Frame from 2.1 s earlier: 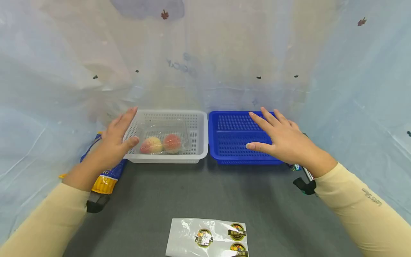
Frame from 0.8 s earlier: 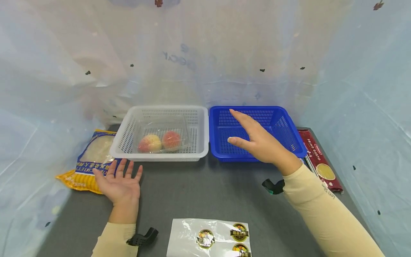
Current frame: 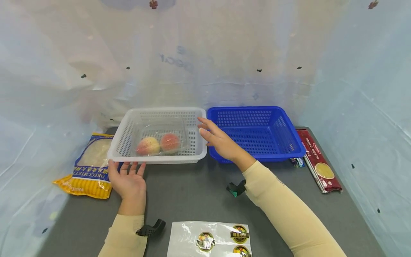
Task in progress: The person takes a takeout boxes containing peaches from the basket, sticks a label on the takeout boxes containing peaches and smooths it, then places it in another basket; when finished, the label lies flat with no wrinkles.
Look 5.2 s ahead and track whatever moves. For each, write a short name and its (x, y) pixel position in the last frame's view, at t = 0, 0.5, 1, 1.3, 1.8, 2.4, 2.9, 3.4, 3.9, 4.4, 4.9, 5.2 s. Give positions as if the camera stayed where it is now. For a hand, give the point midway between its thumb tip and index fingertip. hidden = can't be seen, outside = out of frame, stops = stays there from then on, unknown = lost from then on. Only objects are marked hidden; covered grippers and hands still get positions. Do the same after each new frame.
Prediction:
clear plastic takeout box with two peaches: (159, 137) (159, 137) (159, 137) (159, 137) (158, 137) (155, 138) (156, 137) (154, 136) (153, 129) (159, 127) (178, 138) (191, 152)
left hand: (110, 160) (119, 158) stops
right hand: (196, 123) (189, 120) (177, 118) (180, 122) (177, 135) (173, 130) (172, 129) (173, 126) (177, 121) (186, 121) (208, 132) (222, 144)

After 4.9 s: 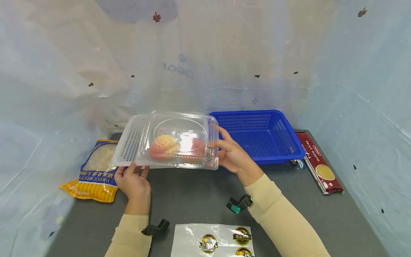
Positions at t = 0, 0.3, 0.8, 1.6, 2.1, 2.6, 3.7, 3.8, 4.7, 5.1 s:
clear plastic takeout box with two peaches: (180, 141) (193, 154) (213, 184) (240, 197) (239, 190) stops
white sticker backing sheet: (213, 243) (213, 243) (213, 243) (213, 243) (213, 243) (213, 243) (216, 244) (216, 246) (215, 210) (210, 176)
round black and gold label: (209, 243) (209, 243) (209, 243) (209, 243) (209, 243) (209, 243) (213, 246) (214, 248) (212, 213) (211, 176)
left hand: (123, 163) (123, 163) (124, 163) (124, 162) (137, 170) (160, 199) (184, 237) (185, 239) (188, 206) (184, 174)
right hand: (209, 135) (223, 146) (244, 174) (264, 190) (264, 181) (267, 178) (282, 165) (281, 164) (271, 156) (265, 146)

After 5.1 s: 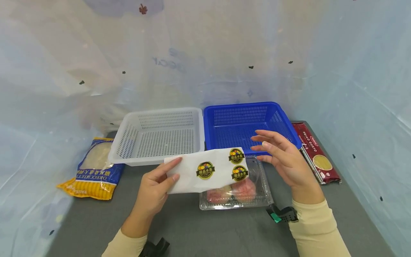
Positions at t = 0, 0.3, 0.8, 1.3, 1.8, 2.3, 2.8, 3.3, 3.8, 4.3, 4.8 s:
white sticker backing sheet: (206, 171) (207, 158) (211, 157) (210, 158) (210, 161) (212, 159) (209, 169) (213, 197) (216, 234) (215, 237) (215, 237)
round black and gold label: (205, 171) (209, 157) (213, 156) (212, 156) (211, 160) (213, 162) (224, 158) (233, 160) (238, 167) (236, 175) (234, 176)
left hand: (177, 169) (183, 156) (188, 155) (187, 156) (188, 156) (187, 156) (182, 166) (181, 192) (187, 227) (177, 224) (205, 185)
right hand: (258, 139) (242, 138) (220, 148) (212, 156) (213, 158) (217, 159) (226, 153) (238, 160) (240, 167) (238, 174) (237, 174)

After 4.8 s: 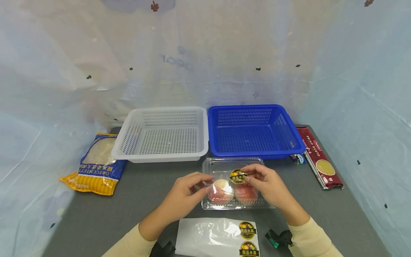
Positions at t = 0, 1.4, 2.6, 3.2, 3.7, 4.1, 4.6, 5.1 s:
left hand: (210, 185) (231, 177) (230, 198) (228, 199) (223, 197) (199, 172) (201, 176) (207, 183)
right hand: (241, 175) (237, 173) (236, 192) (238, 195) (242, 193) (269, 166) (296, 156) (296, 150)

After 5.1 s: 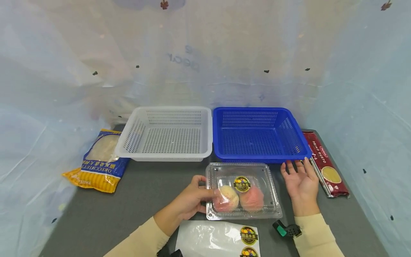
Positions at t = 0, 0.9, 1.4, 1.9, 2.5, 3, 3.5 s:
clear plastic takeout box with two peaches: (242, 191) (248, 189) (244, 154) (245, 134) (252, 130) (255, 135) (257, 137)
round black and gold label: (241, 184) (247, 182) (241, 146) (242, 126) (253, 123) (257, 130) (257, 131)
left hand: (210, 186) (213, 182) (210, 150) (211, 130) (227, 124) (231, 128) (231, 125)
right hand: (302, 155) (294, 157) stops

